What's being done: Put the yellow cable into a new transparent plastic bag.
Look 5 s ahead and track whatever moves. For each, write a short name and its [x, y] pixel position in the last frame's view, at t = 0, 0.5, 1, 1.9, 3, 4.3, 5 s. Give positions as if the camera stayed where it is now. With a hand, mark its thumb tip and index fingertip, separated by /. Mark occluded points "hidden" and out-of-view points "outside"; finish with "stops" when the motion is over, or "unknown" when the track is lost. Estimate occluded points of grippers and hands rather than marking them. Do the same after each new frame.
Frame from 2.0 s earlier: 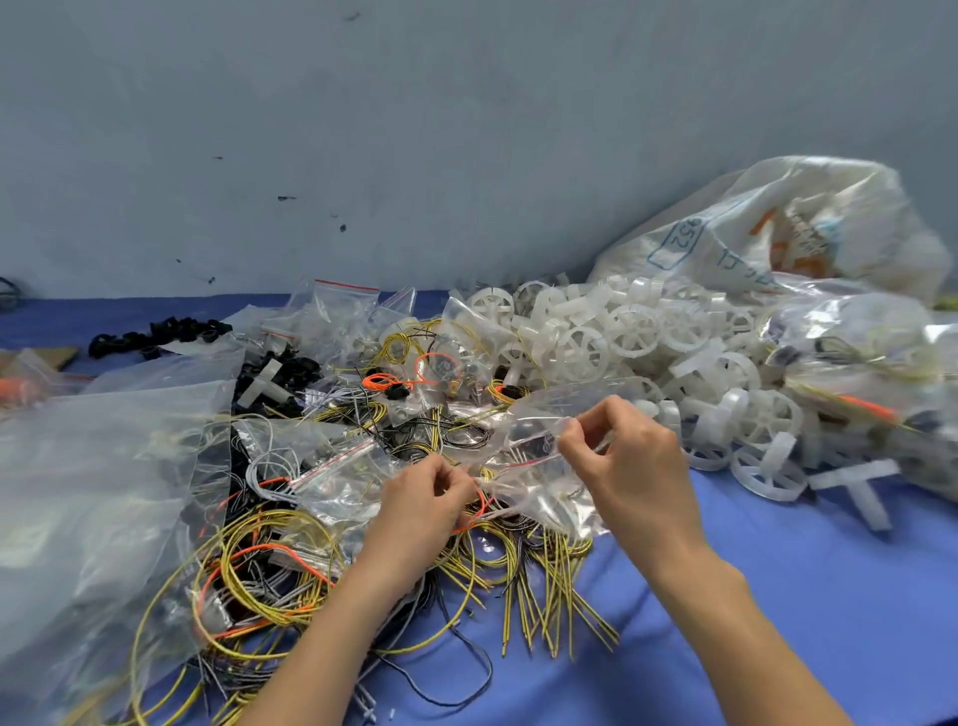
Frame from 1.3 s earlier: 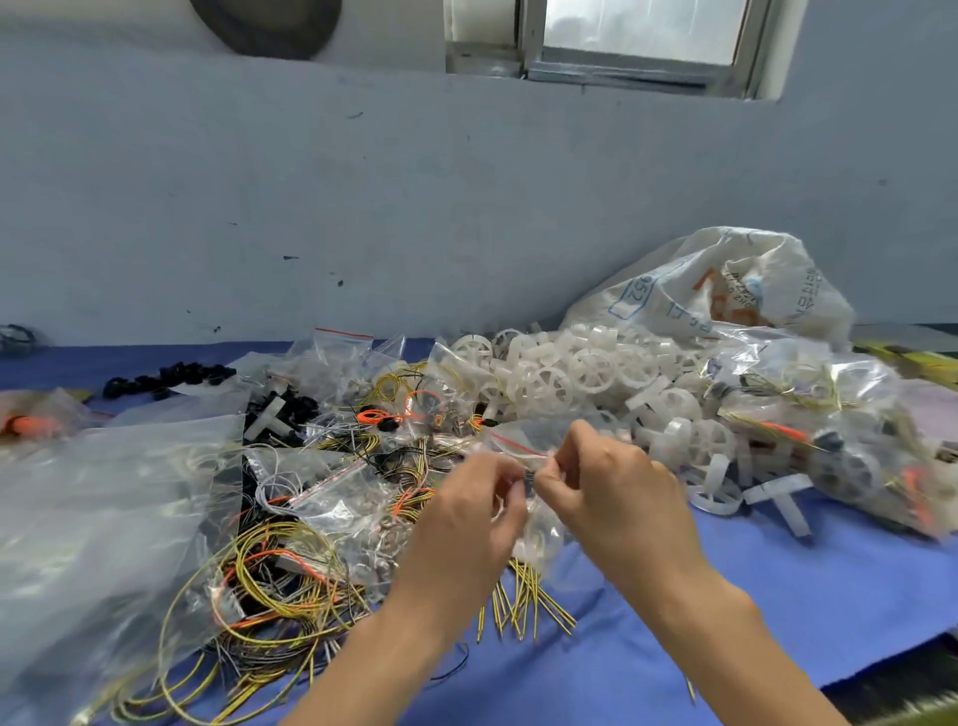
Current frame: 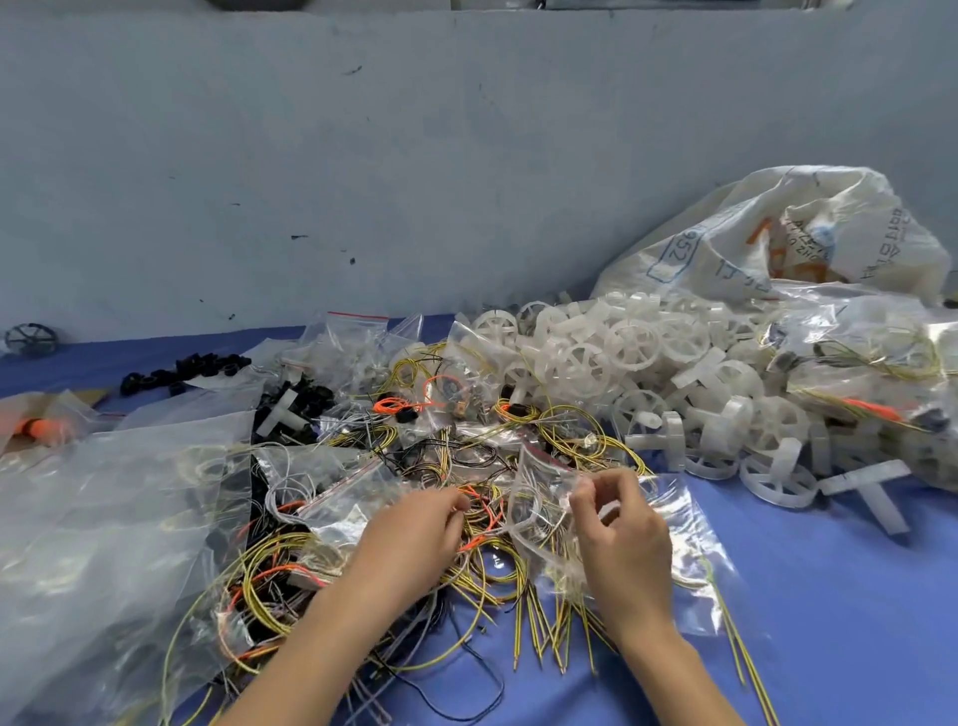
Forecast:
transparent zip bag: [644, 546] [628, 531] [617, 527] [634, 527] [631, 538] [657, 530] [616, 549]
coiled yellow cable: [486, 566] [488, 562] [457, 456] [464, 395] [464, 466] [534, 512] [666, 552]
left hand: [466, 501]/[472, 495] [491, 508]/[483, 507] [427, 441]/[435, 445] [471, 435]/[472, 426] [456, 469]/[461, 449] [581, 538]/[598, 550] [572, 543]/[598, 548]
right hand: [579, 482]/[583, 498] [606, 472]/[605, 488] [605, 472]/[604, 489] [603, 474]/[604, 490] [580, 491]/[580, 465] [566, 509]/[546, 477] [552, 512]/[532, 479]

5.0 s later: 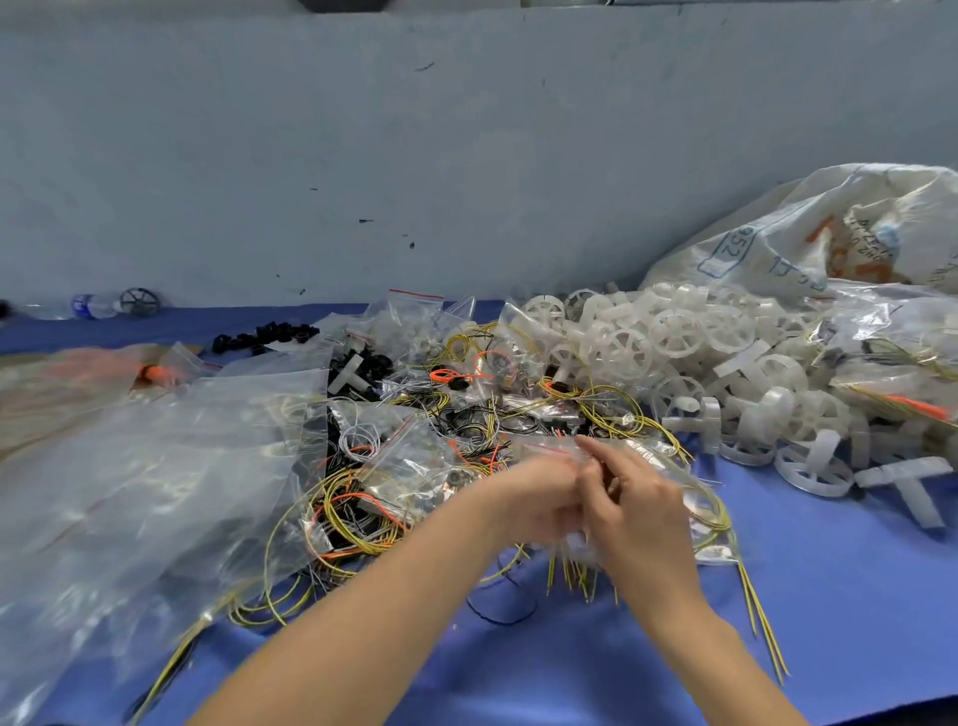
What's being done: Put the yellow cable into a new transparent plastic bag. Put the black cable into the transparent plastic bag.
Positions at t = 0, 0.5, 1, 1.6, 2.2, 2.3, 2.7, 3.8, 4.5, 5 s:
transparent zip bag: [644, 501] [617, 488] [616, 486] [626, 481] [628, 481] [627, 483] [637, 476] [638, 470] [632, 478] [616, 472]
coiled yellow cable: [689, 501] [669, 496] [661, 494] [662, 491] [667, 496] [670, 491] [670, 489] [686, 488] [685, 493] [642, 484]
coiled grey cable: hidden hidden hidden hidden [404, 316] [416, 312] [520, 457] [605, 448] [617, 451] [625, 453]
left hand: [604, 494]/[628, 500] [316, 437]/[320, 424] [366, 377]/[373, 371] [419, 374]/[404, 383] [400, 307]/[399, 306] [407, 293]/[410, 296] [520, 437]/[523, 446] [572, 441]/[605, 436] unknown
right hand: [588, 466]/[572, 437] [537, 446]/[528, 424] [548, 433]/[532, 417] [556, 432]/[542, 416] [557, 428]/[544, 412] [562, 429]/[548, 411] [558, 421]/[549, 401] [527, 437]/[510, 419] [513, 446]/[493, 430] [551, 428]/[535, 418]

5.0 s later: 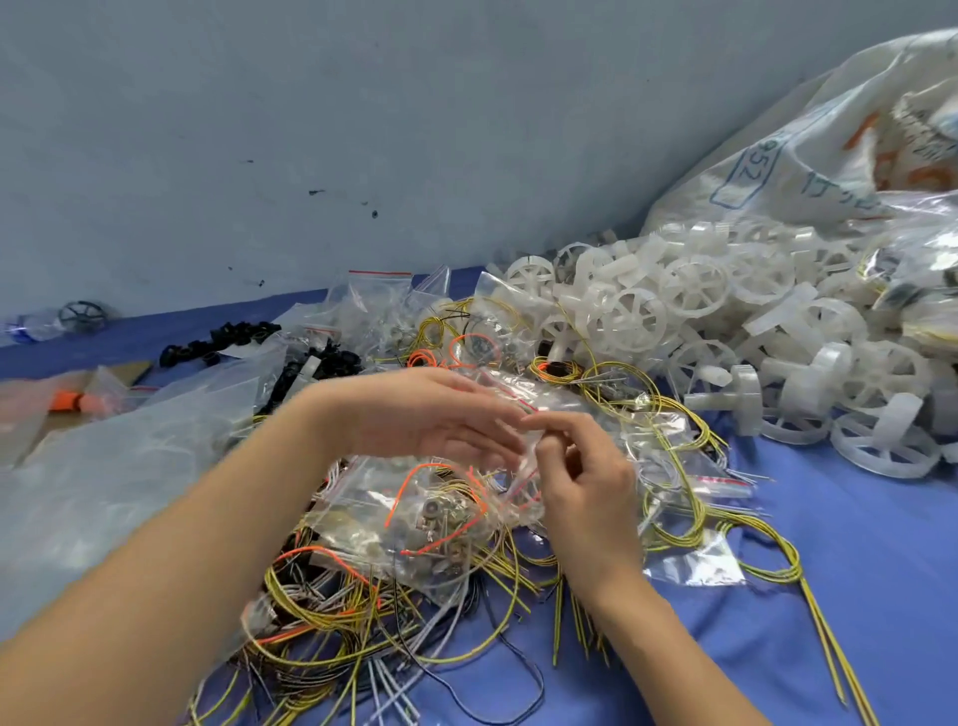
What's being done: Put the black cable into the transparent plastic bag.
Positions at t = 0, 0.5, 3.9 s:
transparent zip bag: [636, 491] [639, 481] [679, 495]
coiled yellow cable: [674, 506] [685, 506] [736, 525]
coiled grey cable: [647, 464] [660, 470] [710, 481]
coiled orange cable: [422, 359] [440, 362] [675, 502]
left hand: [507, 414]/[522, 436] [417, 360]/[439, 340] [516, 441]/[538, 441]
right hand: [545, 437]/[523, 428] [543, 431]/[538, 411] [553, 437]/[528, 421]

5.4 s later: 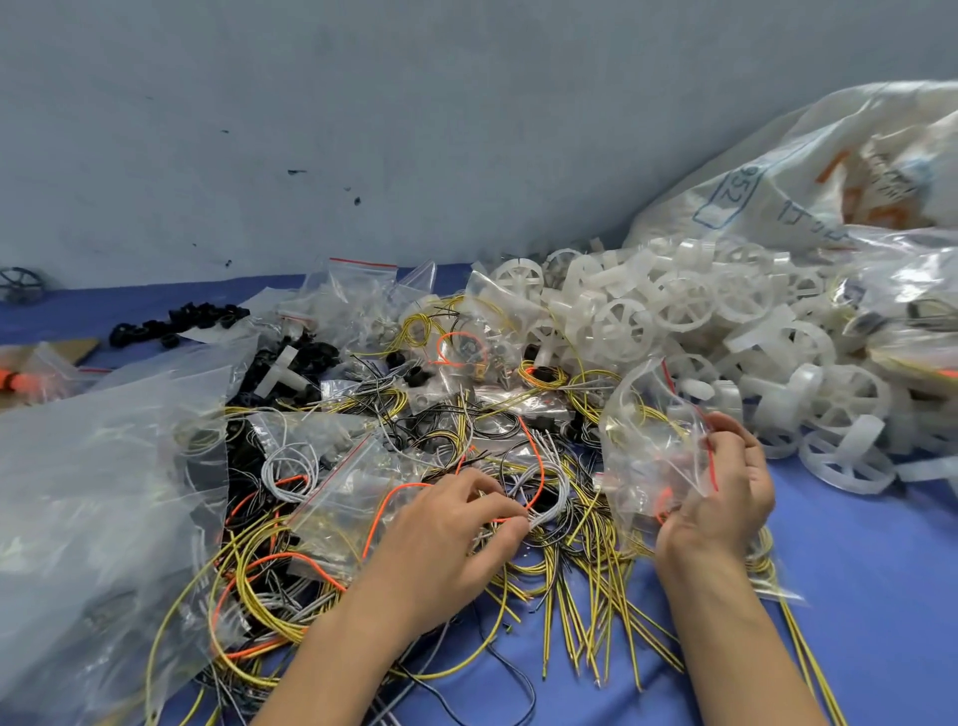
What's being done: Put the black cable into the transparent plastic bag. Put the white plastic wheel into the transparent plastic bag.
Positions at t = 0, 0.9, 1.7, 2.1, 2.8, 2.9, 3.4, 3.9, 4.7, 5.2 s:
transparent zip bag: [659, 457] [689, 507] [700, 510] [691, 506] [667, 514] [666, 513] [671, 515] [676, 512] [687, 513] [689, 506]
coiled yellow cable: hidden [742, 536] [759, 544] [753, 536] [736, 540] [738, 542] [741, 540] stops
coiled grey cable: hidden [717, 494] [736, 498] [735, 494] [713, 500] [715, 502] [722, 502] stops
coiled orange cable: [669, 501] [684, 507] [699, 509] [696, 509] [678, 511] [679, 511] [685, 512] stops
coiled translucent white tube: [536, 494] [544, 463] hidden hidden [543, 501] [543, 500] [545, 503] [548, 505] [568, 490] [557, 486]
white plastic wheel: hidden hidden hidden hidden hidden hidden hidden [578, 324] [593, 314] [622, 319]
left hand: [525, 524]/[528, 514] [535, 413]/[531, 424] [486, 422]/[506, 437] [575, 461]/[598, 447] [485, 446]/[509, 442] [485, 447]/[508, 443] [487, 450]/[511, 445] [494, 456]/[516, 450] [615, 333]/[598, 320] [616, 323]/[611, 334]
right hand: [709, 438]/[712, 419] [589, 436]/[573, 431] [562, 445]/[546, 425] [558, 443]/[542, 424] [574, 462]/[541, 439] [578, 450]/[544, 438] [564, 451]/[549, 444] [559, 460]/[557, 428] [586, 433]/[574, 460] [584, 432]/[569, 456]

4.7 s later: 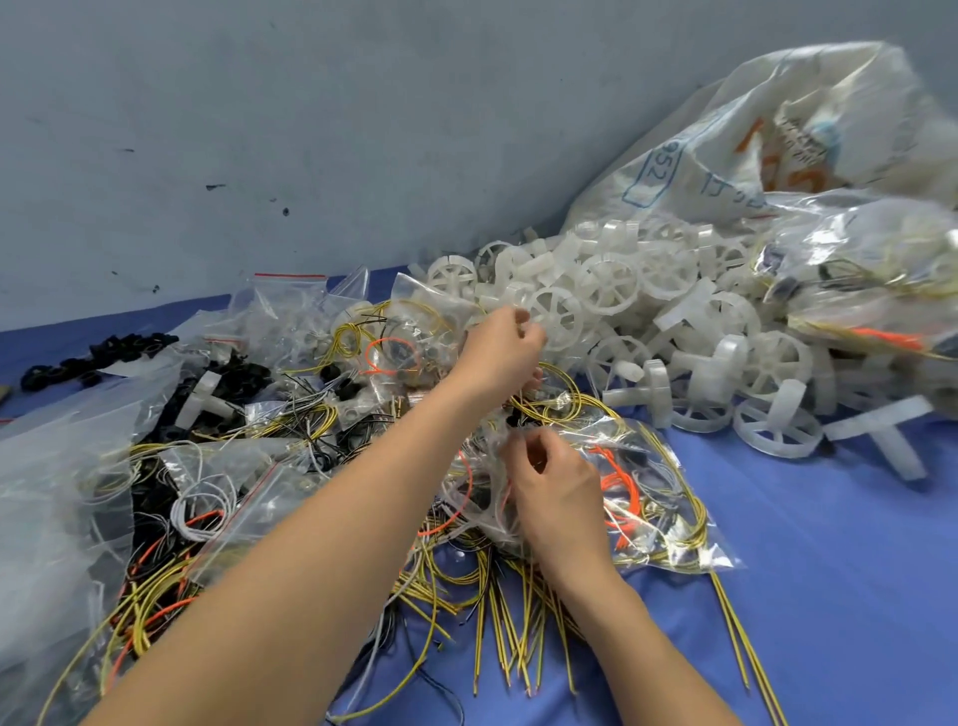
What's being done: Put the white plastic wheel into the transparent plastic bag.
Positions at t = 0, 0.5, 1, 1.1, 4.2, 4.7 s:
transparent zip bag: [617, 501] [618, 495] [612, 504] [612, 504] [612, 476] [625, 477]
coiled yellow cable: [674, 524] [674, 526] [668, 525] [667, 528] [657, 508] [665, 505]
coiled grey cable: [654, 491] [653, 484] [649, 489] [646, 494] [638, 465] [648, 464]
coiled translucent white tube: [491, 494] [478, 493] [468, 497] [466, 502] [464, 488] [476, 491]
white plastic wheel: [512, 307] [523, 311] [387, 393] [381, 409] [594, 436] [612, 433]
left hand: [538, 324]/[524, 312] [524, 315]/[523, 327] [360, 407]/[402, 407] [346, 405]/[401, 395] [456, 369]/[475, 395] [485, 348]/[473, 356]
right hand: [513, 431]/[503, 460] [509, 430]/[497, 456] [503, 435]/[498, 468] [500, 438]/[496, 471] [512, 401]/[509, 416] [515, 407]/[516, 419]

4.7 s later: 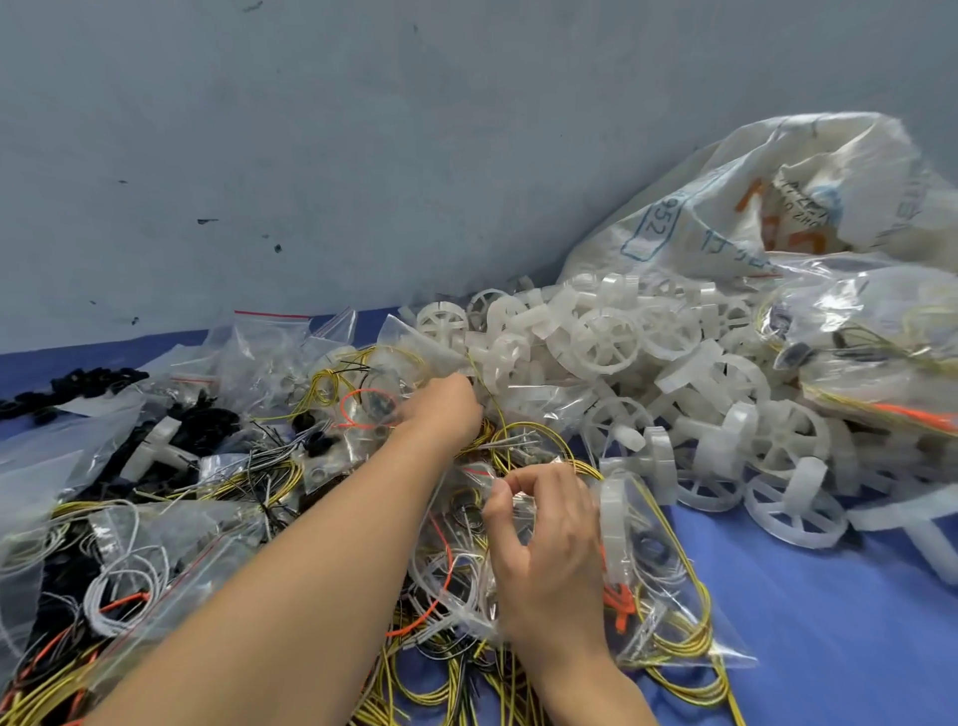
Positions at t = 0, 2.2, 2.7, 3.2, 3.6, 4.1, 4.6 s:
transparent zip bag: [629, 576] hidden hidden hidden [603, 568] [606, 566] [599, 571]
coiled yellow cable: [677, 617] hidden hidden hidden [686, 599] stops
white plastic wheel: [614, 527] hidden hidden hidden [616, 570] stops
white plastic wheel: [467, 385] hidden hidden hidden [603, 509] [604, 506] [602, 515]
small zip bag of metal parts: [187, 606] [187, 606] [187, 606] [187, 606] [187, 606] [187, 606] [219, 651]

